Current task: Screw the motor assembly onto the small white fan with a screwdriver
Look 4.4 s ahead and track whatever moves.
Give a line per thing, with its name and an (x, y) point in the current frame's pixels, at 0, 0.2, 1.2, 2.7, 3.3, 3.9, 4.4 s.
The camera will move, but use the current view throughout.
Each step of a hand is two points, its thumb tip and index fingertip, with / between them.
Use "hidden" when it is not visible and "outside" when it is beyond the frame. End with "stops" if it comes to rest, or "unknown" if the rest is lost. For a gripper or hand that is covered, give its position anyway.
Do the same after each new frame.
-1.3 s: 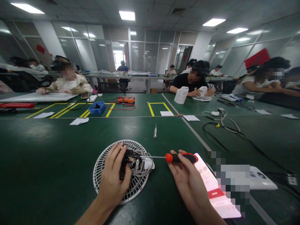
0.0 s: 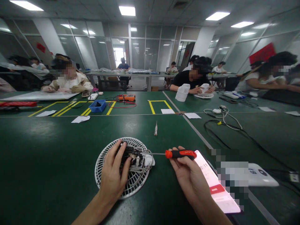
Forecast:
red and black screwdriver: (172, 154) (172, 154) (173, 154) (171, 154) (172, 155) (180, 164) (166, 167)
left hand: (128, 158)/(125, 143) (129, 158)/(126, 143) (130, 161)/(135, 155) (128, 162)/(134, 155) (128, 162)/(135, 155) (129, 162)/(132, 153) (129, 159)/(119, 142)
right hand: (178, 155)/(183, 148) (177, 153)/(181, 152) (178, 148)/(181, 149) (176, 153)/(180, 148) (175, 149)/(179, 152) (175, 148)/(174, 151) (160, 165)/(158, 151)

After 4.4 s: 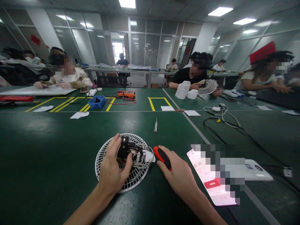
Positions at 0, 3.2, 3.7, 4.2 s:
white fan grille with motor assembly: (124, 161) hidden hidden (34, 171)
red and black screwdriver: (166, 162) (175, 153) stops
right hand: (160, 160)/(158, 147) (179, 166)/(165, 150) (180, 164)/(165, 150) (176, 161)/(167, 148)

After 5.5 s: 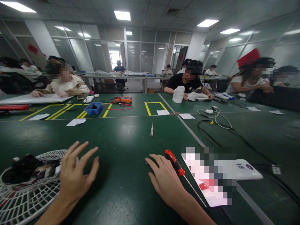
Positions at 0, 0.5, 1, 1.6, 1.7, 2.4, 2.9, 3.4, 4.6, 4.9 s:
white fan grille with motor assembly: (32, 184) (48, 177) (58, 172) (107, 161) (115, 159) (122, 158) (123, 156) stops
red and black screwdriver: (180, 170) (180, 170) (180, 170) (180, 170) (180, 170) (180, 170) (180, 170) (180, 170) (180, 170) (163, 157)
small screw: hidden hidden hidden (148, 165) (148, 165) hidden hidden (141, 175) hidden hidden
right hand: (152, 172)/(145, 159) (143, 183)/(139, 164) (143, 184)/(146, 161) (155, 167)/(149, 159) (154, 167)/(147, 160) (151, 166)/(148, 168) (149, 174)/(144, 176) (146, 176)/(143, 174) (162, 159)/(161, 149) (163, 164)/(157, 148)

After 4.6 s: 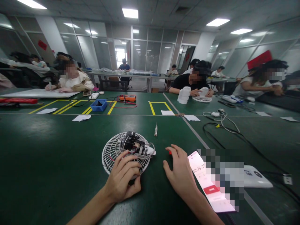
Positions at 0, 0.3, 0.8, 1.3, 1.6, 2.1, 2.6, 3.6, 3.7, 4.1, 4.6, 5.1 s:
red and black screwdriver: (171, 154) (167, 158) (168, 175) (159, 173) (161, 163) (167, 154) (169, 154) (168, 153) (168, 154) (168, 157) stops
small screw: hidden hidden hidden hidden hidden hidden (134, 158) (134, 159) (134, 160) (134, 160) (135, 168) (131, 178)
left hand: (136, 173)/(140, 176) (134, 173)/(139, 175) (136, 169)/(139, 172) (130, 169)/(135, 171) (127, 165)/(130, 165) (127, 163)/(130, 162) (129, 163)/(131, 163) (128, 162)/(131, 161) (128, 162)/(131, 161) (128, 164)/(133, 162) (128, 169)/(133, 169) (132, 175)/(131, 175)
right hand: (166, 160)/(165, 150) (166, 165)/(161, 149) (162, 165)/(162, 152) (167, 162)/(164, 151) (173, 152)/(168, 148) (182, 148)/(179, 146) (184, 149)/(182, 146) (184, 147)/(181, 147) (182, 147)/(181, 149) (180, 148)/(178, 150) (174, 153)/(175, 154) (173, 152)/(175, 154)

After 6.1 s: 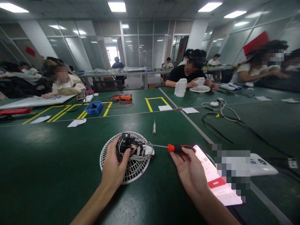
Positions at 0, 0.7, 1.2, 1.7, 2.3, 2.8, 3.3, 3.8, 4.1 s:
white fan grille with motor assembly: (126, 156) (126, 162) stops
left hand: (128, 148)/(119, 136) (126, 155)/(117, 143) (127, 156)/(117, 143) (127, 155)/(116, 143) (124, 157)/(115, 144) (124, 157)/(115, 143) (119, 155)/(113, 142) (116, 152)/(113, 142) (115, 153)/(116, 142)
right hand: (181, 146)/(186, 148) (180, 147)/(184, 148) (181, 147)/(184, 148) (177, 145)/(183, 147) (179, 143)/(182, 144) stops

